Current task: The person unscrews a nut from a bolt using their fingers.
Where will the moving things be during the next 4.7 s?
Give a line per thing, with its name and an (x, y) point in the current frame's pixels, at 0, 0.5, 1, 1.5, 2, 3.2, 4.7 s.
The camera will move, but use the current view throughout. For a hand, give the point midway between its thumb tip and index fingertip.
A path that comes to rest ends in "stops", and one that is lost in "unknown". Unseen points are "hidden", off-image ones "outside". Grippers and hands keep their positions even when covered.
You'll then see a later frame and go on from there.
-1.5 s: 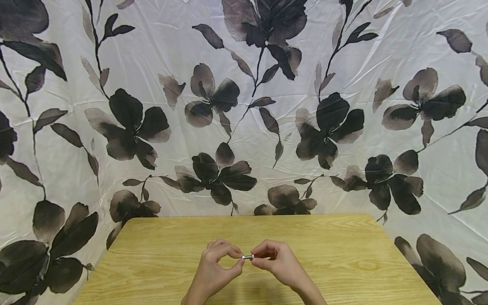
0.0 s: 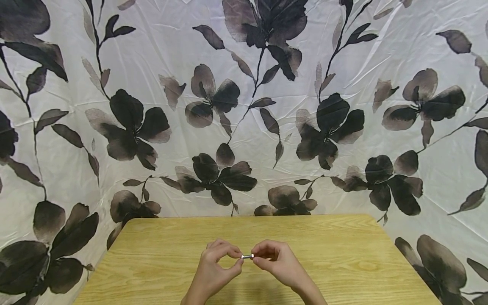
right hand: (245, 255) (246, 246) (244, 253) (245, 254) (245, 249) (247, 245) (246, 252)

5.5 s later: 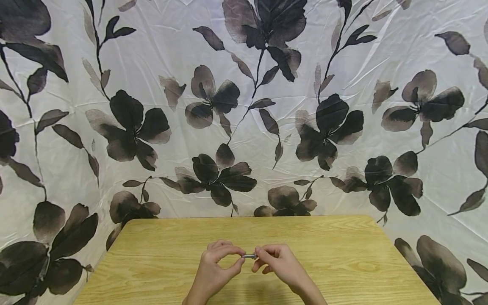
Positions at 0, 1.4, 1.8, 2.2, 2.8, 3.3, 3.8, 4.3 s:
silver metal bolt: (249, 256) (248, 255) (247, 254) (247, 257) (247, 266) (247, 276) (247, 280) (247, 282)
small silver nut: (255, 256) (256, 254) (255, 254) (260, 257) (260, 265) (260, 274) (259, 281) (258, 281)
left hand: (238, 255) (237, 253) (235, 252) (237, 255) (237, 265) (238, 275) (239, 280) (239, 280)
right hand: (246, 252) (246, 252) (246, 251) (250, 257) (251, 263) (250, 273) (248, 282) (248, 283)

